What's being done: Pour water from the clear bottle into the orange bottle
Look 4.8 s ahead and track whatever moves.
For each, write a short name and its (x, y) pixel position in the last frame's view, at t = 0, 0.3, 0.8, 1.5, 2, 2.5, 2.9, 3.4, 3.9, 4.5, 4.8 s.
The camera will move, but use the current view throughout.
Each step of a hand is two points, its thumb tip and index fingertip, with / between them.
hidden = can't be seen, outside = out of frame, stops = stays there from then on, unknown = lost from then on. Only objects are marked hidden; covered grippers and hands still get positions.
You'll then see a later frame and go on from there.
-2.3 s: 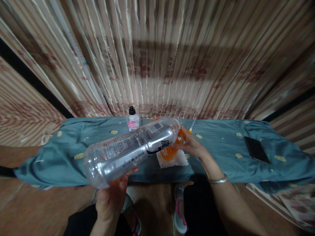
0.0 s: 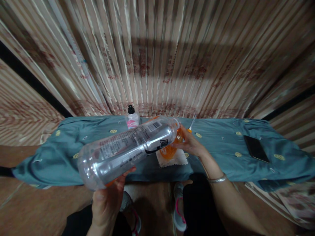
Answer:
left hand: (101, 186)/(109, 154) (103, 185)/(107, 150) (101, 185)/(109, 154) (100, 186)/(107, 151) (101, 188)/(108, 154) (100, 189)/(107, 152) (101, 189)/(109, 155) (101, 188)/(106, 152) (99, 189)/(109, 155) (97, 187)/(107, 151) (98, 184)/(105, 149)

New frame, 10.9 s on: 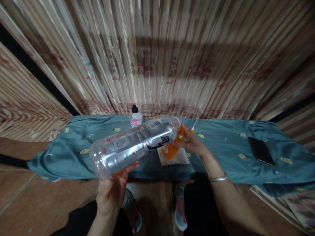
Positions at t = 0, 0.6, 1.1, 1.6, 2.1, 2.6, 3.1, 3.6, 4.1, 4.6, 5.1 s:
left hand: (107, 177)/(113, 154) (108, 177)/(113, 152) (107, 178)/(111, 150) (108, 178)/(112, 150) (108, 177)/(112, 149) (107, 178)/(110, 148) (109, 177)/(114, 152) (109, 178)/(114, 153) (108, 178)/(113, 152) stops

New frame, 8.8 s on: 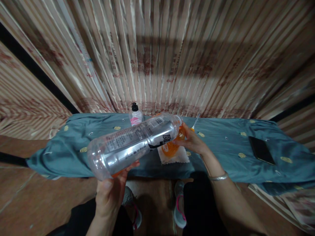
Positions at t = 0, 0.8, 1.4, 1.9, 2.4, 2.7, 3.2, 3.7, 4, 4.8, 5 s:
left hand: (108, 178)/(110, 147) (109, 177)/(111, 147) (110, 177)/(110, 147) (108, 178)/(112, 148) (109, 176)/(114, 148) (109, 176)/(116, 152) (108, 170)/(115, 148) (107, 170)/(116, 151) (107, 172)/(117, 150) (104, 167)/(104, 142) (103, 164)/(108, 146)

